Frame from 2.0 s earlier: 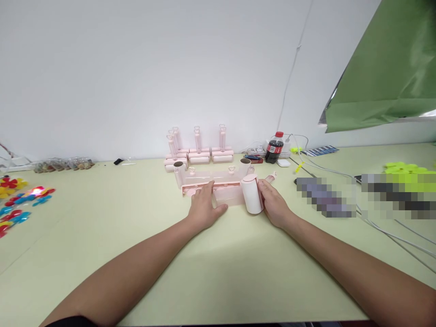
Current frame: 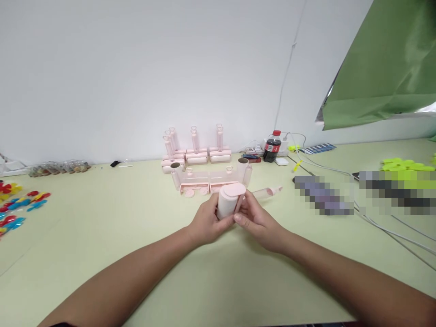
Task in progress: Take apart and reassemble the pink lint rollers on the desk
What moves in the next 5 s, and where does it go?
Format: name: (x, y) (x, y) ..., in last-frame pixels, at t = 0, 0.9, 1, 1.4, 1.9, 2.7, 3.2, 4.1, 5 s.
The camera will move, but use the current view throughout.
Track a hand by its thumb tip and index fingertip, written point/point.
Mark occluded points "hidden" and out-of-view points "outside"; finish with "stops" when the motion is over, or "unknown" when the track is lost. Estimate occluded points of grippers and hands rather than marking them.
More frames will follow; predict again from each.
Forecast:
white lint roll: (228, 204) (232, 231) (233, 233) (232, 235) (231, 231) (232, 244) (232, 233) (228, 220) (226, 222)
pink lint roller frame with handle: (242, 198) (248, 233) (249, 236) (246, 238) (244, 235) (248, 248) (251, 238) (244, 218) (244, 222)
round pink end cap: hidden hidden hidden hidden hidden hidden (234, 233) (229, 219) (228, 221)
left hand: (237, 216)/(232, 198) (247, 247)/(244, 219) (247, 250)/(243, 221) (245, 243)/(239, 226) (245, 247)/(242, 220) (245, 260)/(242, 235) (245, 252)/(241, 225) (239, 233)/(239, 213) (234, 236)/(236, 218)
right hand: (236, 215)/(232, 187) (245, 238)/(240, 231) (247, 241)/(244, 236) (245, 240)/(244, 241) (237, 240)/(243, 238) (247, 252)/(253, 251) (246, 243)/(248, 239) (238, 229)/(241, 220) (239, 233)/(241, 225)

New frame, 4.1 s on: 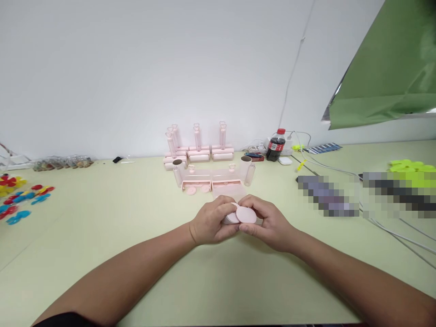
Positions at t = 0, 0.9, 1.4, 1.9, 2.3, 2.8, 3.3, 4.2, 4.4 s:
white lint roll: (230, 218) (228, 220) (220, 213) (217, 211) (226, 211) (226, 214) (223, 202) (227, 203) (229, 205)
pink lint roller frame with handle: (247, 216) (245, 220) (244, 220) (260, 217) (264, 212) (265, 215) (262, 221) stops
round pink end cap: (231, 217) (230, 219) (218, 197) (212, 196) (212, 200) (213, 202) (204, 192) (207, 193) (207, 195)
left hand: (241, 231)/(241, 211) (235, 234)/(238, 217) (224, 209)/(215, 195) (222, 202)/(216, 194) (225, 205)/(215, 196) (226, 205)/(217, 199) (219, 189)/(205, 187) (222, 191)/(208, 190) (223, 191)/(208, 190)
right hand: (240, 227)/(243, 218) (241, 231)/(243, 223) (243, 218)/(245, 214) (250, 194)/(254, 201) (253, 192)/(258, 198) (254, 191)/(256, 195) (242, 213)/(233, 200) (250, 197)/(243, 193) (254, 195)/(248, 188)

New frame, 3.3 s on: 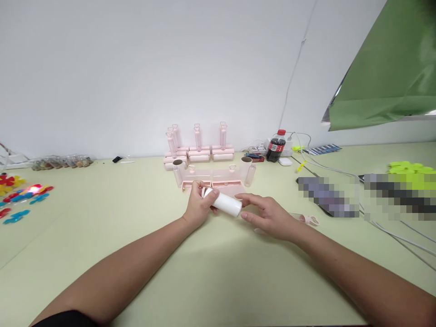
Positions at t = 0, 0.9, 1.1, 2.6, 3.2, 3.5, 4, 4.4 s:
white lint roll: (223, 203) (227, 204) (229, 206) (227, 205) (227, 204) (226, 203) (239, 195) (248, 188)
round pink end cap: (204, 193) (207, 194) (208, 196) (206, 194) (206, 194) (205, 194) (214, 195) (215, 201)
left hand: (219, 189)/(205, 188) (223, 191)/(208, 190) (223, 192)/(208, 190) (221, 190)/(207, 190) (221, 190)/(206, 190) (220, 189)/(206, 189) (217, 187)/(216, 197) (224, 202)/(222, 198)
right hand: (243, 214)/(233, 200) (250, 198)/(243, 194) (254, 196)/(249, 189) (247, 201)/(244, 198) (247, 204)/(241, 201) (244, 215)/(237, 195) (248, 204)/(247, 192) (257, 193)/(259, 184)

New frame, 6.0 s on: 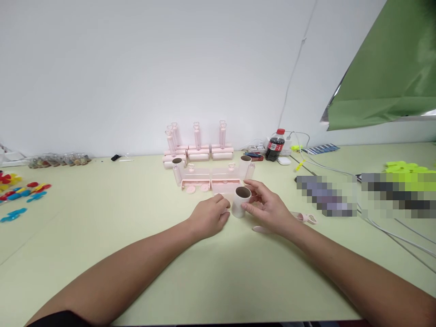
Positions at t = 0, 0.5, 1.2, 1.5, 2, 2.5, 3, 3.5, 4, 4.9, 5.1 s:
white lint roll: (240, 202) (240, 202) (239, 202) (239, 202) (239, 202) (235, 202) (234, 199) (234, 199) (234, 199) (271, 176) (258, 189)
pink lint roller frame with handle: (263, 223) (263, 223) (263, 223) (263, 223) (263, 223) (263, 223) (263, 223) (257, 207) (256, 209) (260, 213) (260, 213)
translucent pink roller cover: (225, 190) (225, 190) (225, 190) (225, 190) (225, 190) (225, 190) (225, 190) (225, 190) (220, 196) (230, 196) (220, 179)
left hand: (226, 213)/(228, 211) (231, 219)/(230, 222) (229, 217)/(224, 218) (225, 214)/(222, 216) (226, 211)/(224, 213) (232, 221)/(232, 223) (230, 223)/(229, 224) (236, 222)/(231, 228) (222, 209)/(222, 191) (224, 207)/(224, 189) (212, 187)/(207, 176)
right hand: (243, 203)/(242, 183) (258, 195)/(257, 191) (241, 212)/(236, 195) (238, 212)/(235, 197) (243, 213)/(240, 190) (240, 214)/(236, 205) (263, 209)/(259, 196) (269, 216)/(272, 213) (272, 213)/(267, 210) (264, 180)/(267, 172) (253, 195)/(252, 183)

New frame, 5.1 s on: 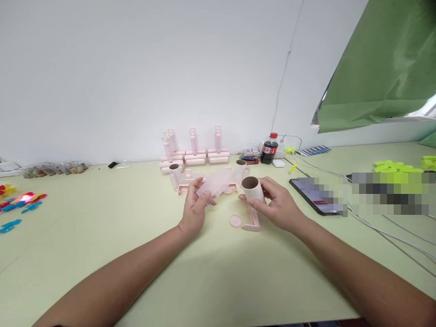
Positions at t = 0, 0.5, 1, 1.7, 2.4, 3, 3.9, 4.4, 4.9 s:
white lint roll: (253, 192) (266, 189) (253, 193) (252, 193) (251, 189) (244, 197) (259, 189) (255, 190) (230, 207)
pink lint roller frame with handle: (253, 214) (253, 214) (253, 214) (253, 214) (253, 214) (253, 214) (253, 214) (253, 214) (246, 220)
translucent pink roller cover: (215, 183) (210, 191) (218, 201) (211, 199) (211, 199) (211, 199) (211, 199) (221, 197) (222, 202)
round pink end cap: (235, 221) (235, 221) (235, 221) (234, 211) (229, 204) (225, 208) (242, 201) (239, 202) hidden
left hand: (209, 191)/(204, 180) (214, 196)/(209, 182) (217, 215)/(219, 193) (230, 214)/(234, 216) (228, 200)/(228, 206) (224, 218)/(220, 195) (230, 227)/(233, 196) (225, 198)/(220, 190) (235, 208)/(231, 192)
right hand: (248, 198)/(248, 186) (257, 186)/(260, 179) (252, 191)/(256, 173) (254, 185)/(253, 184) (255, 189)/(261, 178) (247, 199)/(253, 182) (255, 192)/(264, 171) (249, 195)/(261, 172) (238, 207)/(234, 185)

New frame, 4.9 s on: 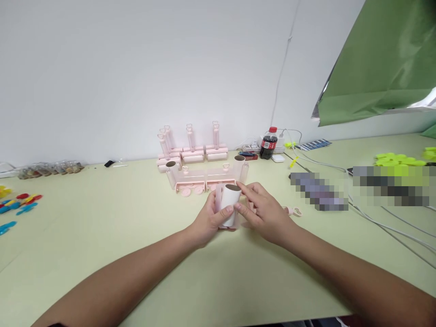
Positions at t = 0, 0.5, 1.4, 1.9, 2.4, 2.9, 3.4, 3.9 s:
white lint roll: (229, 204) (234, 214) (221, 201) stops
pink lint roller frame with handle: (245, 219) (250, 222) (245, 199) (241, 204) (241, 204) (242, 206) (239, 207) (233, 207)
left hand: (234, 206)/(230, 189) (239, 216)/(234, 194) (216, 191)/(220, 195) (223, 196)/(222, 191) (224, 198)/(222, 191) (223, 198)/(224, 191) (223, 194)/(223, 193) (225, 195)/(224, 193)
right hand: (237, 204)/(233, 182) (245, 204)/(249, 213) (255, 207)/(252, 204) (253, 209)/(247, 201) (252, 209)/(248, 203) (253, 211)/(247, 206) (252, 213)/(245, 208) (246, 215)/(239, 209)

